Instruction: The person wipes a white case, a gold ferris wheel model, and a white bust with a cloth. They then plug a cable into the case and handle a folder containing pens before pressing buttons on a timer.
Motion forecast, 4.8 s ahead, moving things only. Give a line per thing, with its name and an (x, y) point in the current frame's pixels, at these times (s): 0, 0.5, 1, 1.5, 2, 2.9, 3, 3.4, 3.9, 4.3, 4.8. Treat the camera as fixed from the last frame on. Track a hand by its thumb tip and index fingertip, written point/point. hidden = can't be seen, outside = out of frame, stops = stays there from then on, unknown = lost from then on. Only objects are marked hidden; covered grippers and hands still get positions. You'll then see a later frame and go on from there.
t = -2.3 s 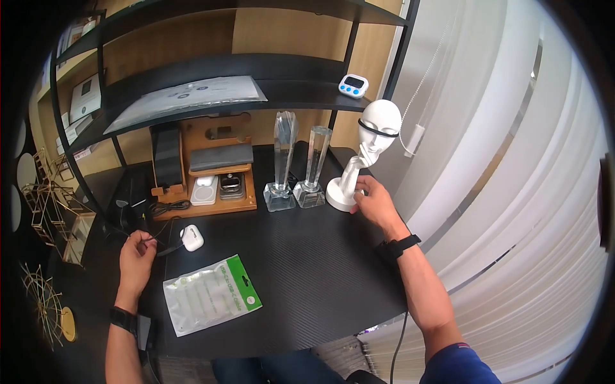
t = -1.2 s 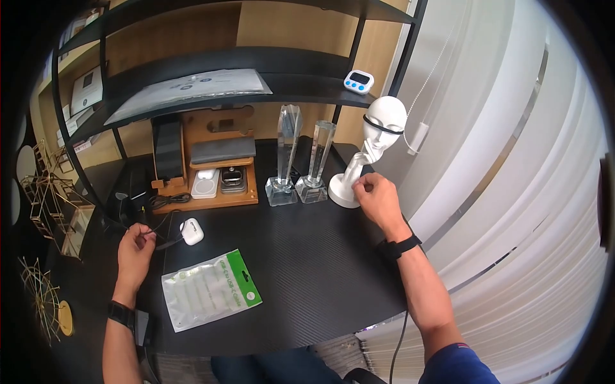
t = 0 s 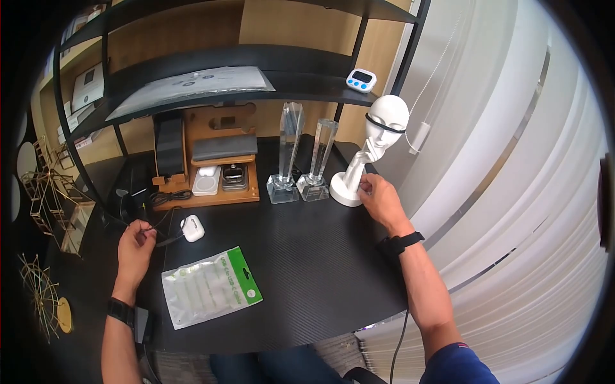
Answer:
small grey cleaning cloth: (365, 187) (367, 175) (368, 170) (369, 174) (371, 169) (366, 172) (365, 173) (363, 178) (365, 177) stops
right hand: (362, 190)/(362, 183) (379, 166)/(375, 167) (381, 164)/(381, 162) (372, 175)/(371, 168) (379, 167)/(380, 158) (368, 172)/(369, 170) (368, 174)/(369, 171) (365, 176)/(366, 175) (367, 171)/(366, 169) (374, 173)/(367, 169) (374, 170)/(373, 167)

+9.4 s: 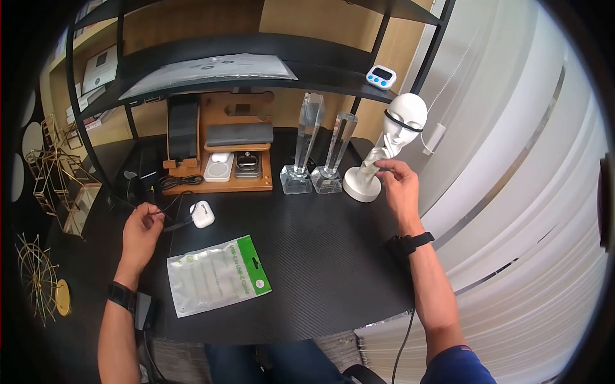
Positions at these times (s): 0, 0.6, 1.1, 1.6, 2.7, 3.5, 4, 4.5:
right hand: (387, 173)/(379, 165) (388, 173)/(379, 166) (388, 173)/(379, 165) (371, 187)/(364, 182) (379, 170)/(381, 176) (370, 173)/(373, 181) (372, 172)/(378, 177) (377, 169)/(382, 168)

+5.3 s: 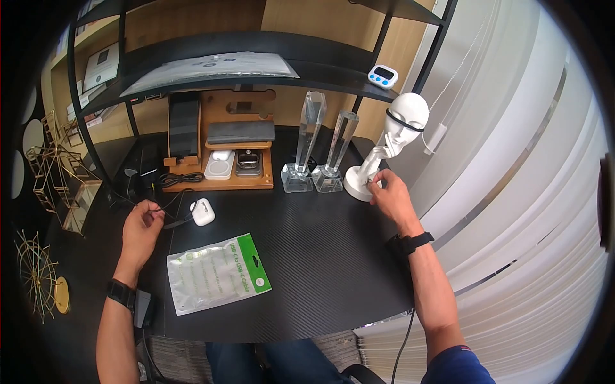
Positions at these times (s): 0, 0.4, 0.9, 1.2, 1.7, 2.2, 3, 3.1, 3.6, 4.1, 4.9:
small grey cleaning cloth: (375, 184) (375, 185) (374, 187) (379, 184) (379, 184) (348, 193) (331, 209) stops
thin black charging cable: (167, 205) (167, 206) (167, 205) (167, 206) (167, 206) (173, 200) (172, 200) (174, 198) (168, 188) (172, 197) (168, 183)
left hand: (160, 217)/(158, 214) (161, 216)/(158, 214) (160, 218)/(158, 215) (160, 217)/(157, 214) (160, 216)/(157, 214) (162, 218)/(159, 210) (163, 214)/(159, 210) (163, 212)/(159, 211) (162, 211)/(156, 198) (164, 213)/(159, 208) (162, 214)/(158, 198)
right hand: (372, 184)/(374, 186) (372, 185)/(373, 187) (370, 186)/(371, 190) (376, 182)/(376, 187) (377, 182)/(376, 186) (352, 189)/(353, 194) (340, 219)/(340, 214) stops

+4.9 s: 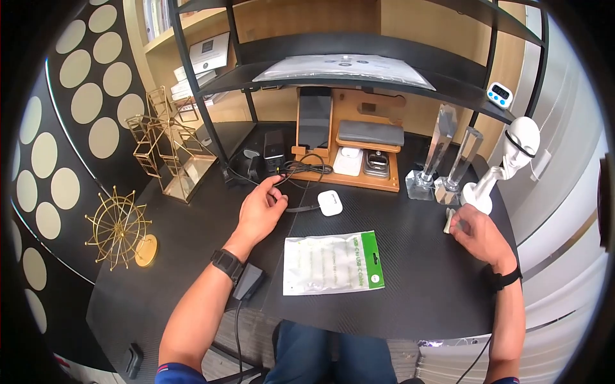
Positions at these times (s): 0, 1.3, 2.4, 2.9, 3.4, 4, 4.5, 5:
thin black charging cable: (295, 170) (300, 184) (299, 183) (298, 185) (298, 184) stops

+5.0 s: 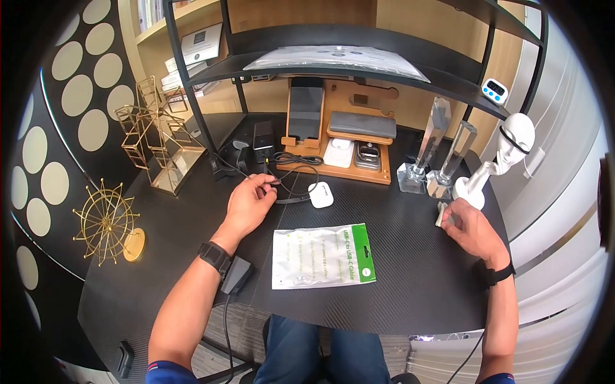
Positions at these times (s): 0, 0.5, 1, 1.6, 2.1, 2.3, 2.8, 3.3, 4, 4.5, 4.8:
thin black charging cable: (290, 172) (285, 174) (285, 172) (291, 173) (290, 172) (290, 172) (290, 172) (290, 172) (291, 172) (290, 174) (283, 156)

